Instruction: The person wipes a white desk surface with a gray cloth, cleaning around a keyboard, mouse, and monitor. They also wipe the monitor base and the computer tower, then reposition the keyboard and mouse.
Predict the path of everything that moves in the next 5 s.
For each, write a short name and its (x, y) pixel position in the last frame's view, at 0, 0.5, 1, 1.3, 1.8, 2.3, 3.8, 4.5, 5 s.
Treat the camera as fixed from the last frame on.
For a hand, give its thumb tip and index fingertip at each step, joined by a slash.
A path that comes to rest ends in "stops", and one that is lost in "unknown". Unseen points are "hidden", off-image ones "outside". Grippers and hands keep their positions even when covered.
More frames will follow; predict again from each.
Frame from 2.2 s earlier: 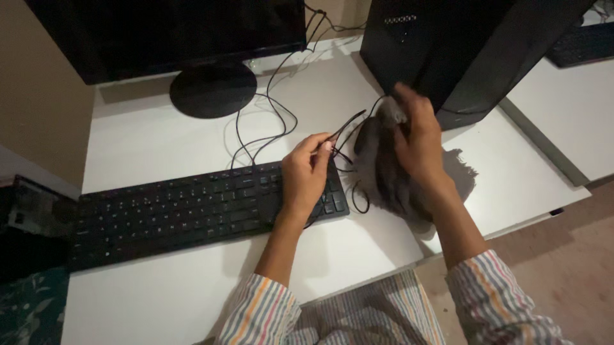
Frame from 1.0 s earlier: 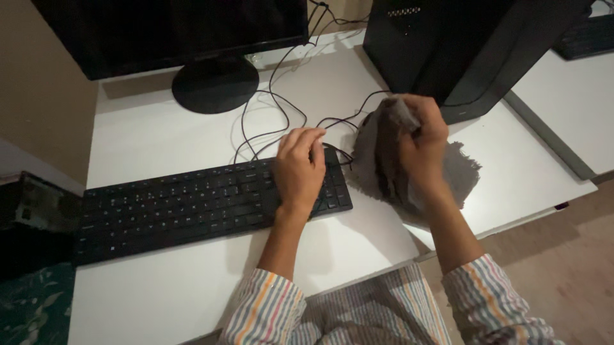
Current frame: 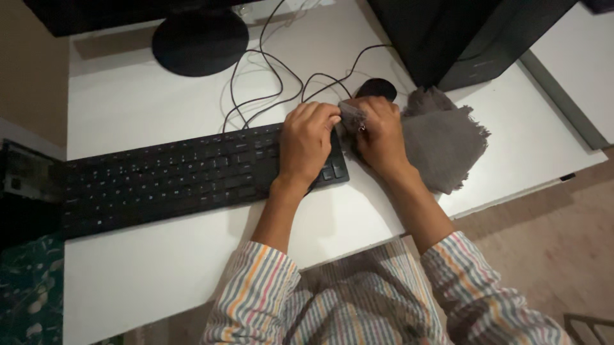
gray cloth: (427, 139) (434, 135) (445, 138) (426, 151) (465, 174) stops
black keyboard: (203, 177) (203, 177) (203, 177) (203, 177) (209, 183) (202, 162) (184, 144) (205, 144) (180, 156)
black wired mouse: (375, 93) (375, 93) (375, 93) (375, 93) (375, 93) (375, 93) outside (450, 85) (397, 2)
thin black mouse cable: (326, 84) (339, 78) (311, 86) (311, 86) (311, 86) (311, 86) (356, 58) (369, 91) (325, 57)
left hand: (337, 119)/(334, 116) (331, 111)/(328, 91) (245, 111)/(235, 115) (225, 113)/(216, 98) (180, 231)/(127, 164) (184, 206)/(129, 147) (299, 85)/(307, 69) (142, 155)/(118, 127) (255, 164)/(251, 103)
right hand: (359, 126)/(348, 106) (420, 108)/(422, 83) (392, 143)/(395, 99) (372, 87)/(383, 81) (336, 194)/(324, 109) (332, 166)/(326, 103) (569, 35)/outside (442, 99)/(419, 36) (398, 31)/outside

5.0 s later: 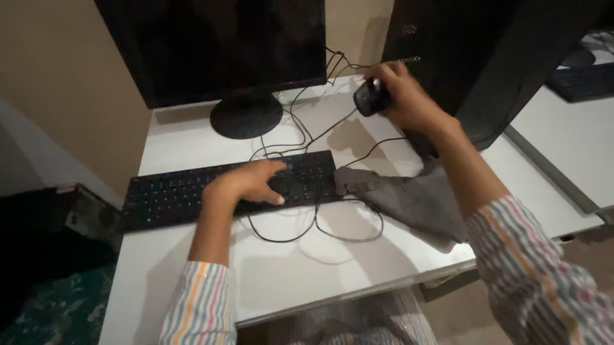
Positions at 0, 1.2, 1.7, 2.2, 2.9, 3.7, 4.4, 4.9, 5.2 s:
gray cloth: (417, 199) (410, 201) (350, 205) (349, 196) (442, 152) (265, 128) (251, 197) (293, 199) (313, 210)
black keyboard: (230, 191) (227, 213) (227, 213) (227, 213) (227, 213) (227, 213) (227, 213) hidden hidden
black wired mouse: (372, 97) (326, 162) (326, 162) (326, 162) (326, 162) (326, 162) (326, 162) hidden hidden
thin black mouse cable: (331, 129) (324, 270) (324, 270) (324, 270) (324, 270) (324, 270) (324, 270) hidden hidden
left hand: (280, 205)/(281, 163) (276, 177)/(271, 176) (307, 203)/(295, 174) (357, 211)/(362, 168) (442, 150)/(444, 136) (294, 147)/(292, 134) (300, 154)/(304, 151) (268, 161)/(268, 149) (290, 171)/(290, 162)
right hand: (385, 115)/(370, 79) (360, 226)/(354, 198) (370, 198)/(358, 192) (377, 204)/(366, 190) (450, 172)/(454, 145) (303, 170)/(309, 138) (293, 206)/(295, 133) (333, 169)/(345, 128) (333, 203)/(331, 188)

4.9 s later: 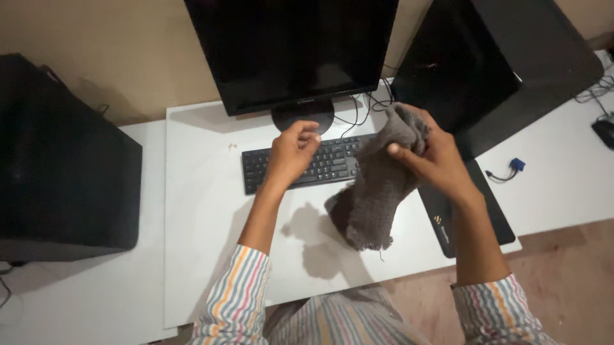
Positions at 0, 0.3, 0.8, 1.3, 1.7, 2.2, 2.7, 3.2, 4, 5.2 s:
gray cloth: (379, 182) (373, 193) (367, 192) (376, 196) (375, 165) (378, 165) (385, 161) (382, 158) (378, 176) (380, 174)
black keyboard: (312, 163) (312, 163) (297, 167) (294, 174) (281, 182) stops
bunch of thin black cables: (357, 113) (357, 113) (357, 113) (357, 113) (343, 111) (363, 92) (371, 86) (347, 97) (340, 100) (338, 109)
left hand: (318, 136)/(316, 124) (323, 140)/(322, 131) (337, 147)/(326, 134) (323, 147)/(317, 146) (336, 140)/(324, 136) (355, 108)/(356, 100) (374, 113)/(378, 104) (344, 141)/(343, 136) (328, 127)/(322, 118) (365, 125)/(364, 110)
right hand: (391, 150)/(400, 112) (376, 175)/(370, 160) (366, 153)/(369, 143) (361, 163)/(367, 153) (374, 118)/(382, 107) (391, 114)/(390, 121) (402, 109)/(403, 112) (392, 99)/(394, 108) (349, 131)/(347, 129) (375, 135)/(388, 118)

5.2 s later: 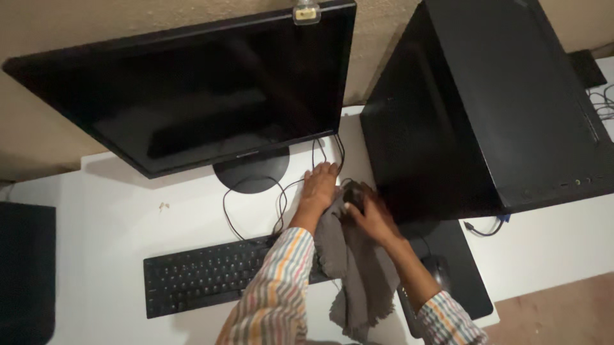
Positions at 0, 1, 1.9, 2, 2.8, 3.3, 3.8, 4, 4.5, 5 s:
gray cloth: (355, 254) (342, 226) (368, 224) (367, 227) (360, 231) (349, 250) (372, 278) (427, 275) (335, 247) (331, 237)
bunch of thin black cables: (302, 177) (279, 190) (315, 156) (317, 155) (306, 169) (282, 199) (270, 222) (273, 224) (276, 212) (277, 202)
left hand: (336, 188)/(335, 168) (312, 201)/(313, 195) (359, 160)/(350, 150) (351, 157)/(352, 154) (315, 191)/(303, 172) (285, 238)/(279, 238) (260, 252)/(266, 246) (255, 257)/(263, 250) (293, 246)/(293, 252) (294, 249)/(292, 249)
right hand: (347, 206)/(362, 183) (320, 183)/(318, 177) (388, 189)/(386, 192) (385, 188)/(384, 191) (370, 167)/(366, 169) (354, 215)/(357, 214) (404, 227)/(399, 216) (491, 207)/(484, 173) (307, 218)/(292, 229) (295, 222)/(295, 238)

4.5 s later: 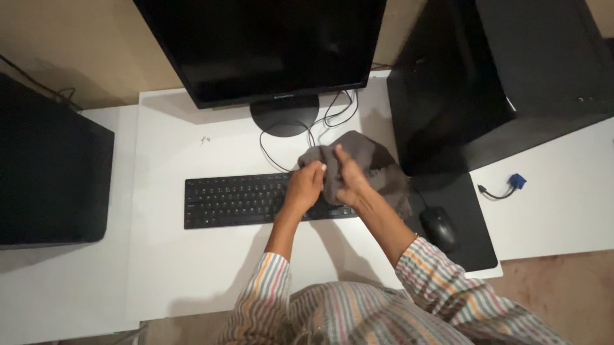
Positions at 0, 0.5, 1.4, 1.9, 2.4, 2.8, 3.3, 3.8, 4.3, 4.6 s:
gray cloth: (360, 172) (355, 169) (353, 160) (355, 164) (353, 164) (355, 161) (357, 150) (354, 156) (362, 158) (370, 164)
bunch of thin black cables: (312, 134) (311, 130) (320, 123) (318, 138) (318, 123) (318, 127) (312, 127) (314, 124) (328, 115) (327, 123)
left hand: (323, 165)/(322, 173) (323, 171)/(321, 172) (337, 154)/(329, 160) (334, 155)/(328, 166) (337, 140)/(331, 129) (333, 142)/(334, 142) (329, 138)/(329, 137) (329, 137)/(329, 136) (339, 138)/(329, 143) (379, 114)/(355, 101)
right hand: (338, 144)/(322, 155) (324, 151)/(322, 168) (346, 129)/(345, 138) (356, 114)/(351, 125) (344, 121)/(340, 132) (347, 113)/(343, 122) (350, 83)/(347, 92) (338, 121)/(338, 132) (364, 135)/(360, 142) (366, 150)/(362, 155)

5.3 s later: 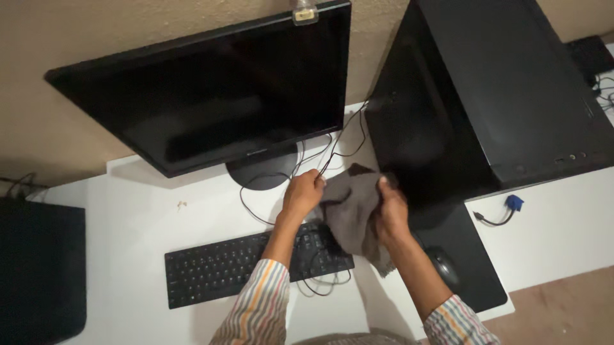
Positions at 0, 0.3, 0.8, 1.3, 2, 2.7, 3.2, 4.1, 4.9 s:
gray cloth: (355, 213) (373, 196) (348, 199) (350, 192) (334, 198) (348, 189) (339, 196) (337, 196) (332, 200)
bunch of thin black cables: (312, 168) (296, 171) (302, 181) (300, 180) (295, 185) (295, 183) (292, 183) (288, 183) (283, 191)
left hand: (322, 177)/(319, 179) (293, 195)/(295, 194) (316, 201)/(322, 197) (318, 201)/(316, 205) (320, 204)/(320, 196) (322, 192)/(320, 191) (334, 201)/(324, 192) (325, 193)/(320, 198) (317, 188)/(315, 186)
right hand: (382, 178)/(374, 180) (402, 160)/(389, 157) (346, 170)/(334, 171) (344, 116)/(336, 120) (339, 181)/(336, 183) (339, 128)/(333, 134) (333, 158)/(327, 163) (332, 170)/(326, 172) (327, 168)/(325, 173)

